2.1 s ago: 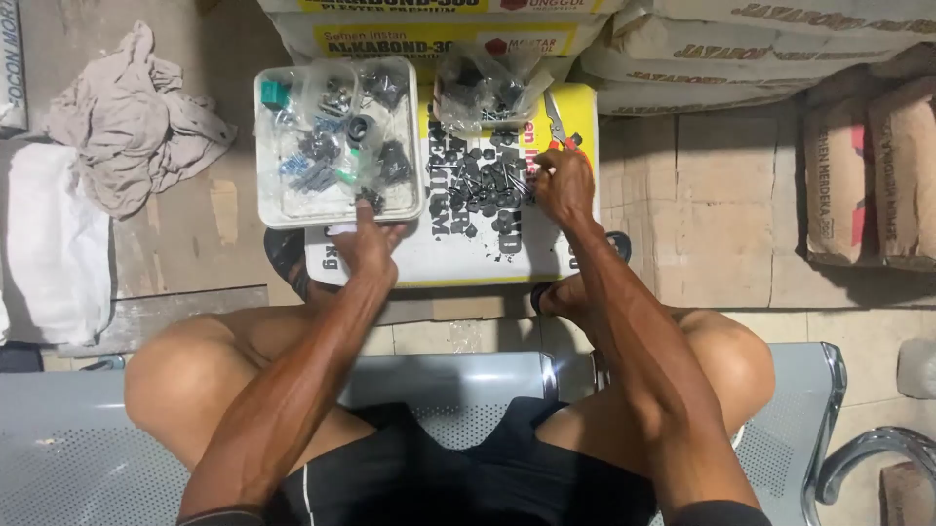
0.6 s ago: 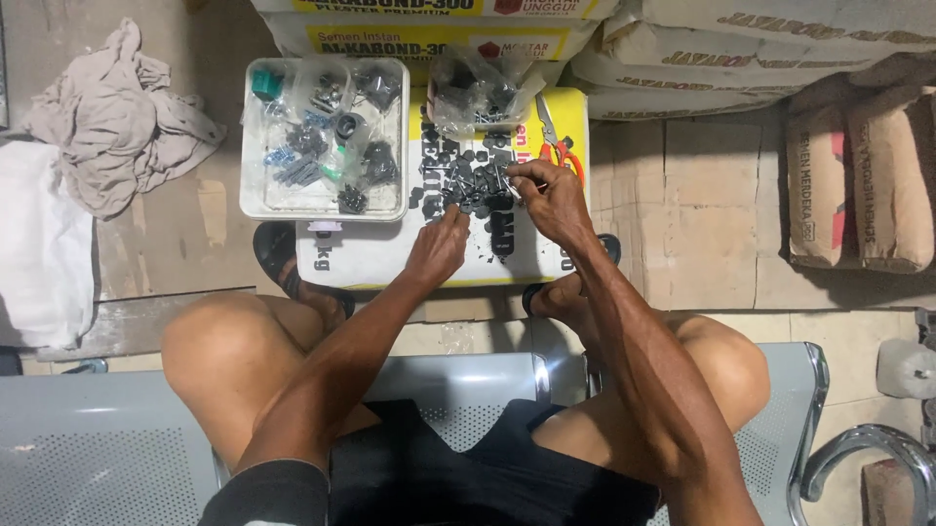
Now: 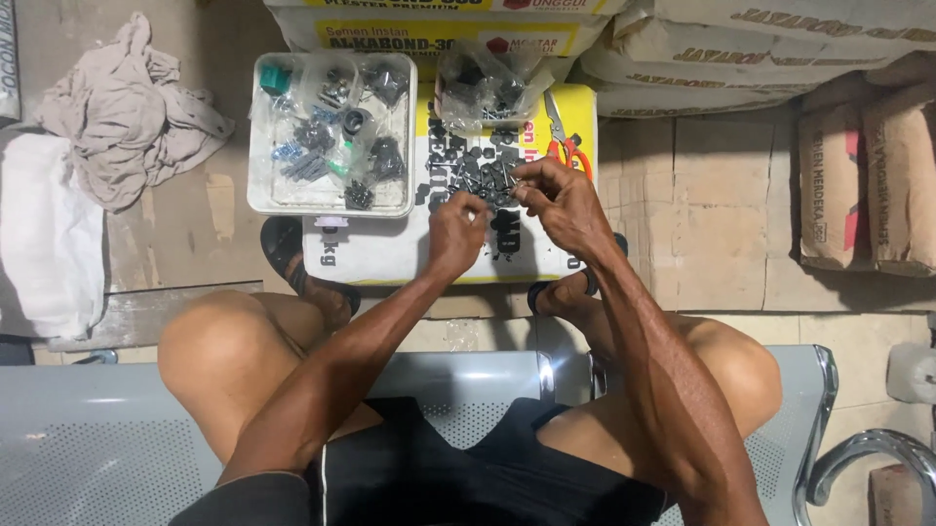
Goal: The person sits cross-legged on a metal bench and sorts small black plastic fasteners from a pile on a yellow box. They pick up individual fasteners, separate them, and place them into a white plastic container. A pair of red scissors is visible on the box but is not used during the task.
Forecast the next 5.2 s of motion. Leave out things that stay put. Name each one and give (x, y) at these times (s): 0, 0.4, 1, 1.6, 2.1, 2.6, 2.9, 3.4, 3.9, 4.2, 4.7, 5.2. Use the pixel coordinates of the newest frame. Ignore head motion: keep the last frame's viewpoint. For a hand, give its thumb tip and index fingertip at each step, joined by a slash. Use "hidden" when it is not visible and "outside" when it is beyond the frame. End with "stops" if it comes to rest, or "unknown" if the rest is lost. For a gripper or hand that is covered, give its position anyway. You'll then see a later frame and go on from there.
small black fastener: (472, 215) (482, 195) (484, 194) (495, 167) (478, 174) hidden hidden hidden hidden hidden hidden hidden
small black fastener: hidden hidden hidden hidden hidden hidden hidden (463, 223) (485, 205) (482, 202) (486, 201) (491, 180)
left hand: (485, 215)/(486, 214) (474, 181)/(471, 174) (473, 183)/(472, 176) (489, 172)/(494, 165) (464, 231)/(464, 239) (455, 234)/(451, 222) (455, 237)/(455, 222) (465, 234)/(464, 234) (480, 203)/(479, 196) (473, 190)/(471, 182) (477, 191)/(477, 184) (479, 179)/(487, 172)
right hand: (518, 193)/(512, 174) (502, 196)/(491, 184) (502, 197)/(489, 188) (507, 173)/(498, 161) (480, 192)/(479, 188) (536, 195)/(528, 186) (530, 207)/(525, 193) (526, 203)/(520, 204) (509, 202)/(500, 196) (506, 215)/(498, 187) (500, 214)/(490, 199) (498, 184)/(490, 161)

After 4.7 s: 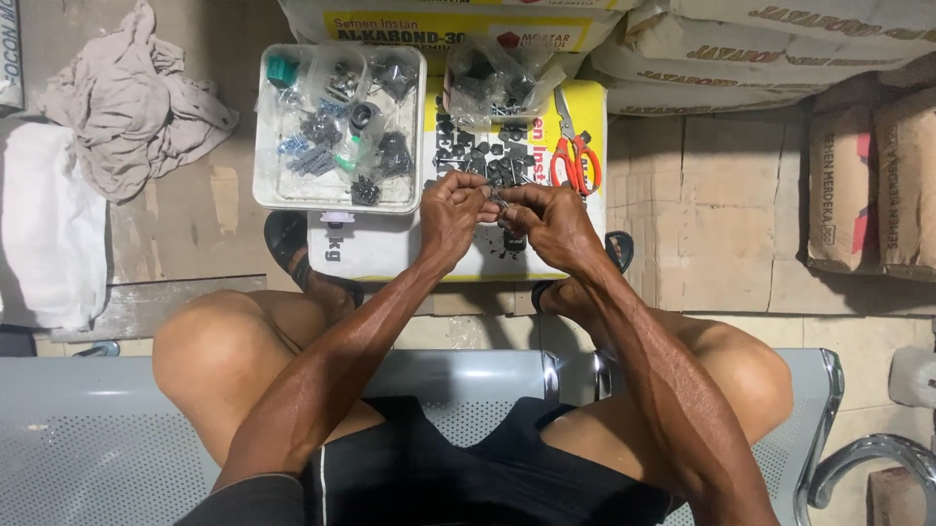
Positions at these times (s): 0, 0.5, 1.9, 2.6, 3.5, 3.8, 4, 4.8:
small black fastener: (493, 199) (498, 177) hidden hidden hidden hidden hidden hidden
small black fastener: hidden hidden hidden (503, 203) (479, 193) (484, 196) (485, 196) (499, 193)
left hand: (484, 189)/(484, 181) (487, 176)/(494, 169) (486, 236)/(488, 231) (505, 220)/(506, 221) (473, 185)/(469, 175) (478, 185)/(475, 178) (480, 184)/(479, 179) (483, 190)/(490, 184)
right hand: (507, 212)/(497, 197) (505, 181)/(498, 159) (542, 197)/(535, 201) (528, 187)/(520, 180) (508, 210)/(498, 192) (507, 207)/(496, 190) (506, 208)/(496, 191) (510, 194)/(501, 189)

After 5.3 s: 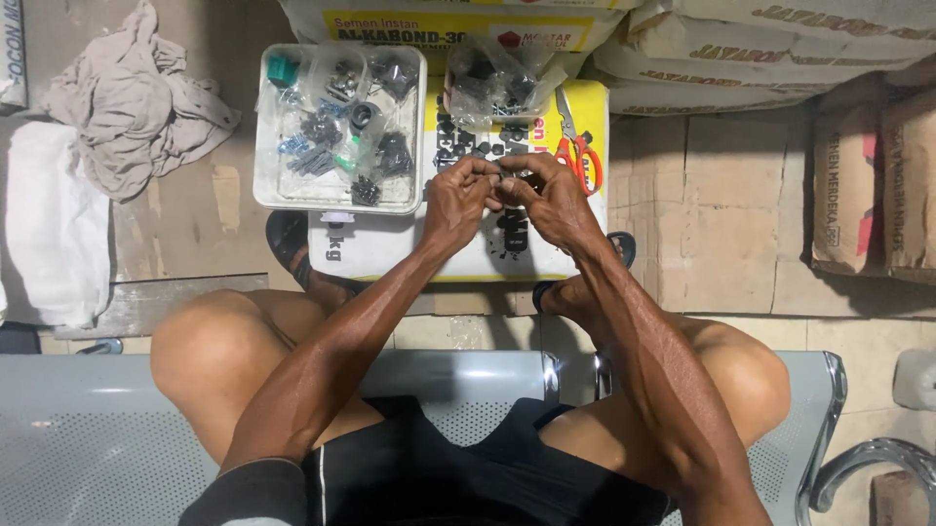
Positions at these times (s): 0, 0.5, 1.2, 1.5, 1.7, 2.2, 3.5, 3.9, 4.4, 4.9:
small black fastener: hidden hidden hidden hidden (487, 200) (479, 189) (496, 169) (502, 172) hidden hidden
left hand: (491, 177)/(498, 172) (494, 220)/(494, 225) (494, 226)/(499, 225) (502, 230)/(505, 232) (504, 220)/(505, 221) (475, 178)/(472, 172) (480, 179)/(493, 171) (478, 236)/(477, 235) (490, 220)/(494, 220) (494, 214)/(491, 220)
right hand: (507, 180)/(503, 159) (501, 183)/(499, 177) (550, 197)/(541, 198) (542, 198)/(537, 201) (538, 202)/(532, 205) (514, 194)/(505, 185) (502, 172)/(498, 162) (508, 172)/(502, 166) (550, 194)/(538, 189) (538, 195)/(535, 198)

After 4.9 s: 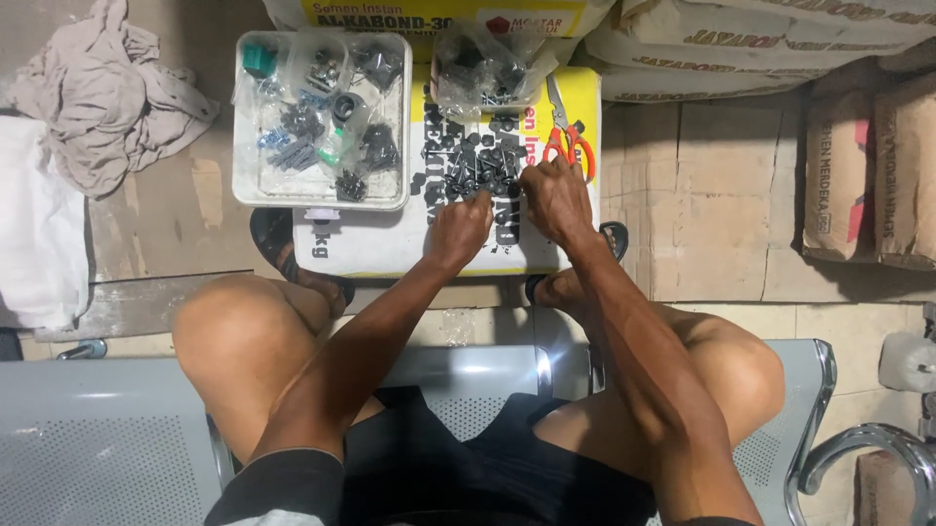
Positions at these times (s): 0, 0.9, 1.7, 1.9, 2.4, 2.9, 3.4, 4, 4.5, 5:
small black fastener: (481, 194) (476, 194) (482, 193) (485, 192) (486, 185) (493, 171) (495, 159) hidden hidden hidden
left hand: (483, 208)/(481, 214) (471, 188)/(469, 178) (475, 187)/(474, 180) (477, 188)/(477, 181) (478, 188)/(482, 183) (490, 173)/(497, 167) (482, 168)/(493, 159) (450, 232)/(446, 236) (439, 217)/(437, 216) (433, 210)/(434, 199)
right hand: (528, 188)/(525, 191) (498, 210)/(490, 195) (498, 201)/(488, 190) (499, 199)/(488, 189) (496, 192)/(484, 183) (500, 168)/(495, 138) (501, 160)/(498, 154) (552, 161)/(543, 150) (543, 191)/(532, 192) (534, 190)/(527, 193)

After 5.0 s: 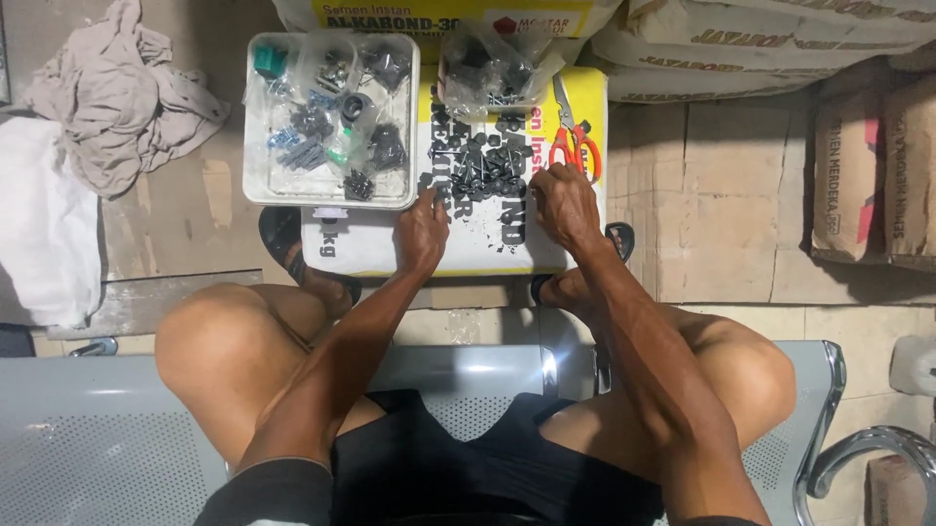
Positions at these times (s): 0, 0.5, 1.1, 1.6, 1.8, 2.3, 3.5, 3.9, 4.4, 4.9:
small black fastener: (436, 188) (468, 217) (479, 190) (480, 188) (481, 189) (482, 185) (493, 177) (504, 138) (492, 144) hidden
left hand: (439, 207)/(440, 196) (473, 219)/(476, 211) (469, 181)/(466, 171) (473, 180)/(471, 172) (474, 181)/(473, 174) (473, 179)/(472, 170) (481, 174)/(490, 167) (496, 130)/(503, 135) (464, 151)/(473, 151) (466, 204)/(464, 208)
right hand: (540, 187)/(533, 190) (535, 163)/(524, 154) (505, 201)/(492, 184) (502, 197)/(486, 184) (500, 197)/(486, 185) (498, 195)/(484, 183) (502, 180)/(487, 173) (509, 147)/(502, 114) (504, 156)/(495, 153) (562, 194)/(559, 183)

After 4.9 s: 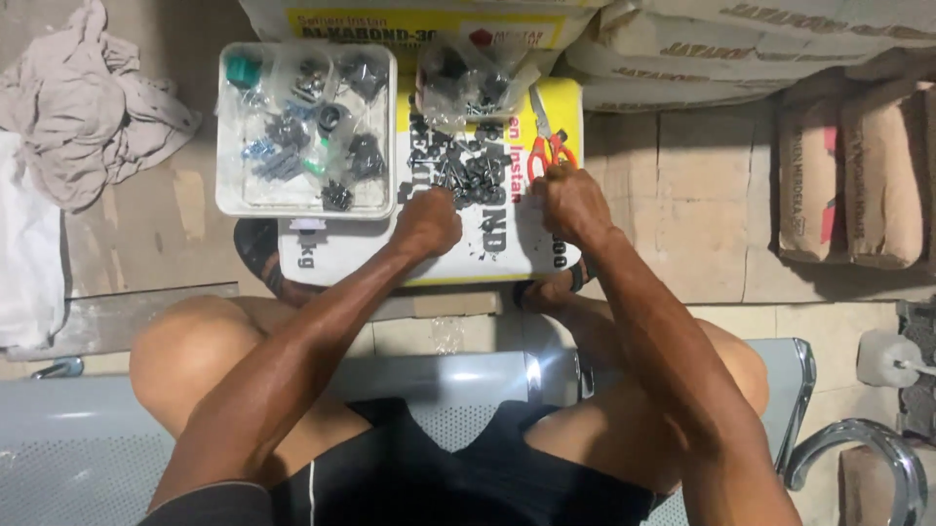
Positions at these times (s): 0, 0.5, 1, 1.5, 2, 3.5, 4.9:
small black fastener: hidden hidden (420, 198) (424, 203) (468, 194) (474, 179) (500, 171)
left hand: (449, 215)/(447, 219) (435, 232)/(429, 227) (431, 222)/(428, 211) (433, 225)/(432, 227) (464, 194)/(463, 185) (468, 170)/(468, 161) (489, 165)/(500, 163)
right hand: (544, 203)/(540, 193) (528, 209)/(518, 207) (513, 201)/(503, 201) (502, 207)/(493, 205) (508, 198)/(495, 182) (488, 188)/(471, 177) (505, 171)/(492, 155)

